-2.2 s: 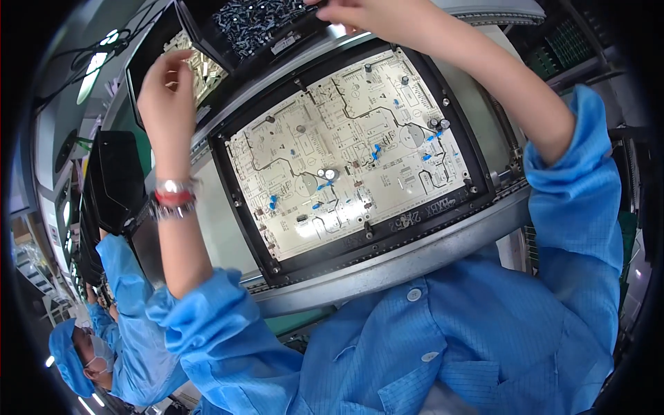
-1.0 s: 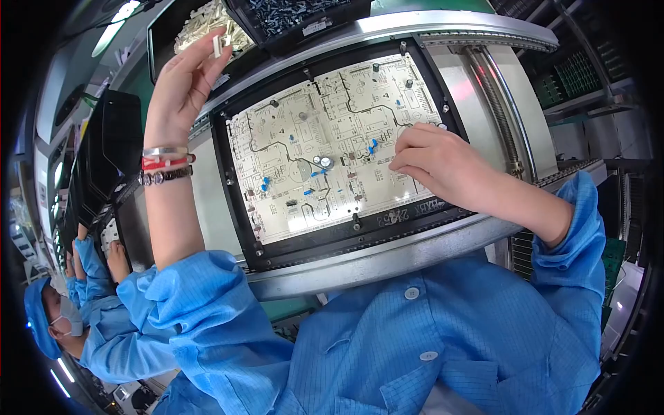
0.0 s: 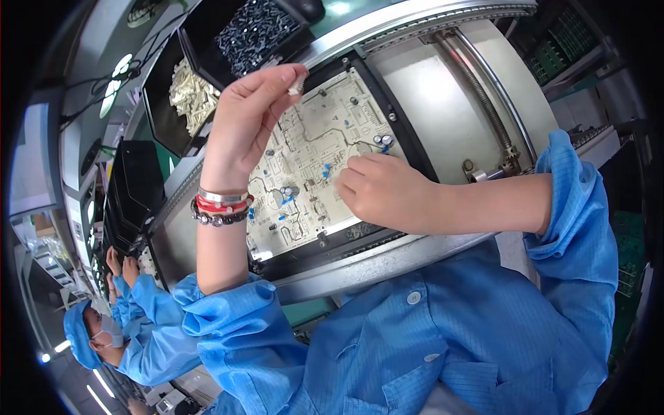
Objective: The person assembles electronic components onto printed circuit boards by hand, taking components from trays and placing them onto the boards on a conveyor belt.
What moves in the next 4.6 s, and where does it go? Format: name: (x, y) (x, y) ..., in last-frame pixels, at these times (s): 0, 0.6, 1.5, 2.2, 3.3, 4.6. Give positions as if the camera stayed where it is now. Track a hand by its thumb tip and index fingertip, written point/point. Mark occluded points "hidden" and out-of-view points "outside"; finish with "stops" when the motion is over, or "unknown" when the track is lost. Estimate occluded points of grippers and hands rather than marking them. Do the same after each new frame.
cream circuit board panel: (306, 166) (306, 166) (306, 166) (306, 166) (296, 178) (245, 177)
black board carrier frame: (327, 243) (327, 243) (327, 243) (327, 243) (329, 241) (292, 246)
small white connector: (297, 85) (354, 99) hidden hidden hidden hidden
left hand: (284, 74)/(298, 68) (359, 121)/(369, 99) (348, 138)/(353, 110) (353, 135)/(366, 107) (331, 142)/(350, 99) (358, 221)/(349, 207)
right hand: (363, 198)/(352, 185) (370, 242)/(364, 231) (368, 247)/(365, 237) (365, 243)/(361, 235) unknown

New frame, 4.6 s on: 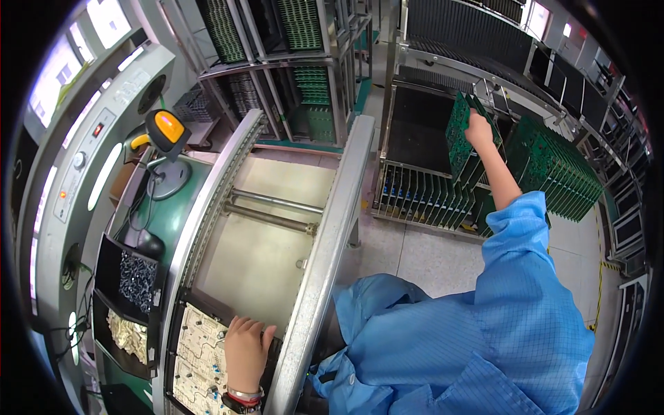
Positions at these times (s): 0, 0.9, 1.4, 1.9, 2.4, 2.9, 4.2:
cream circuit board panel: (207, 368) outside stops
black board carrier frame: (268, 384) outside stops
cream circuit board panel: (464, 135) (236, 163) (196, 170) (200, 175) (201, 237) (225, 165) (270, 340)
black board carrier frame: hidden outside outside outside outside (266, 358) (272, 348)
left hand: (273, 329)/(264, 327) outside outside outside outside (199, 313)/(177, 319) (248, 377)/(235, 381)
right hand: (471, 128)/(472, 110) (294, 172)/(271, 168) (261, 160)/(240, 160) (260, 165)/(240, 165) (305, 170)/(279, 174) (337, 126)/(321, 124) (332, 271)/(325, 284)

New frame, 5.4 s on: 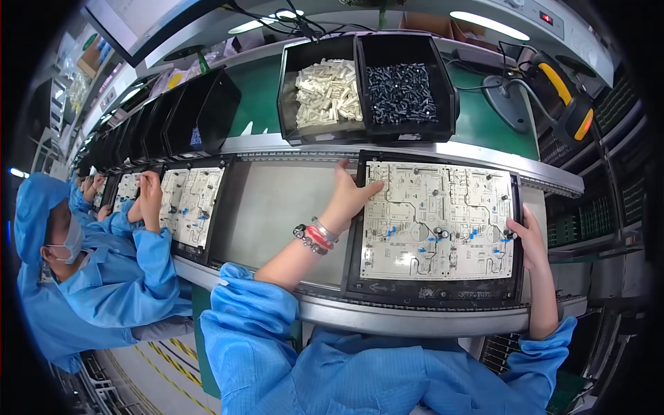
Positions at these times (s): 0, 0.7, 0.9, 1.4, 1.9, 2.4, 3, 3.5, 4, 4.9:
cream circuit board panel: (438, 221) (435, 225) (429, 225) (421, 234) stops
black board carrier frame: (434, 292) (432, 297) (427, 297) (411, 301) stops
left hand: (380, 184)/(348, 162) (380, 188)/(353, 169) (374, 190)/(351, 170) (390, 233)/(389, 190) (377, 240)/(381, 234) (366, 250)/(373, 240) (355, 259)/(374, 239) (322, 300)/(342, 279) (331, 281)/(333, 267) (351, 183)/(365, 163)
right hand: (507, 220)/(509, 201) (508, 224)/(509, 206) (507, 224)/(509, 206) (501, 251)/(501, 222) (515, 259)/(510, 251) (503, 267)/(497, 259) (497, 277)/(493, 265) (444, 316)/(439, 295) (441, 300)/(431, 295) (500, 297)/(495, 290)

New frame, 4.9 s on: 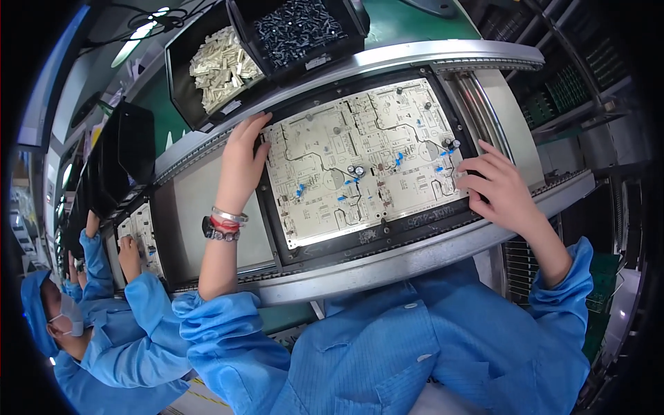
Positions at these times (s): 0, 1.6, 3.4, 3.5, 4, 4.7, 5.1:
black board carrier frame: hidden outside (235, 411) (235, 405) (195, 379) hidden hidden
left hand: (265, 142)/(270, 116) (262, 125)/(257, 108) (257, 413)/outside (264, 399)/(250, 400) (211, 332)/(206, 326) (204, 116)/(206, 114) (183, 129)/(186, 117)
right hand: (475, 191)/(465, 185) (398, 37)/(410, 31) (384, 67)/(380, 68) (415, 67)/(409, 69) (391, 85)/(389, 90) (260, 72)/(260, 70) (253, 47)/(256, 39)

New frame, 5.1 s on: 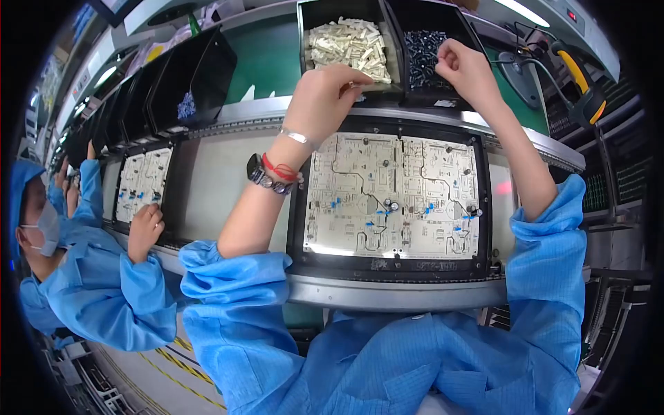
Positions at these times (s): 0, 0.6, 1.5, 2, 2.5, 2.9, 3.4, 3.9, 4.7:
small white connector: (358, 86) (328, 140) (329, 128) (334, 126) (328, 128) (380, 170) hidden hidden hidden
left hand: (355, 91)/(366, 83) (337, 144)/(339, 134) (329, 135)/(329, 124) (330, 129)/(335, 119) (330, 137)/(328, 124) (368, 185)/(384, 150) (362, 189)/(384, 155) (373, 91)/(380, 83) (366, 59)/(373, 54)
right hand: (439, 66)/(444, 61) (451, 80)/(447, 66) (407, 142)/(398, 130) (360, 226)/(354, 222) (357, 226)/(345, 217) (457, 59)/(454, 49) (445, 75)/(450, 75) (463, 122)/(455, 121) (413, 233)/(411, 228)

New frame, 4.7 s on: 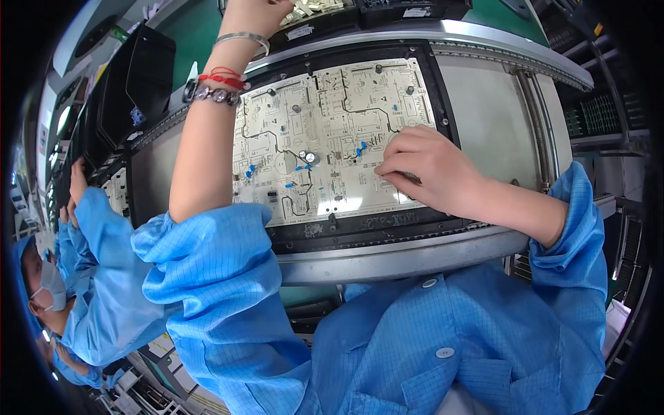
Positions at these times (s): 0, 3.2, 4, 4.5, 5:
black board carrier frame: hidden hidden (241, 322) (252, 328) (374, 366)
cream circuit board panel: hidden (644, 248) (580, 64) (583, 62) (590, 103)
left hand: (289, 0)/outside (240, 163)/(247, 133) (193, 309)/(189, 310) (205, 317)/(200, 313) (304, 376)/(285, 383)

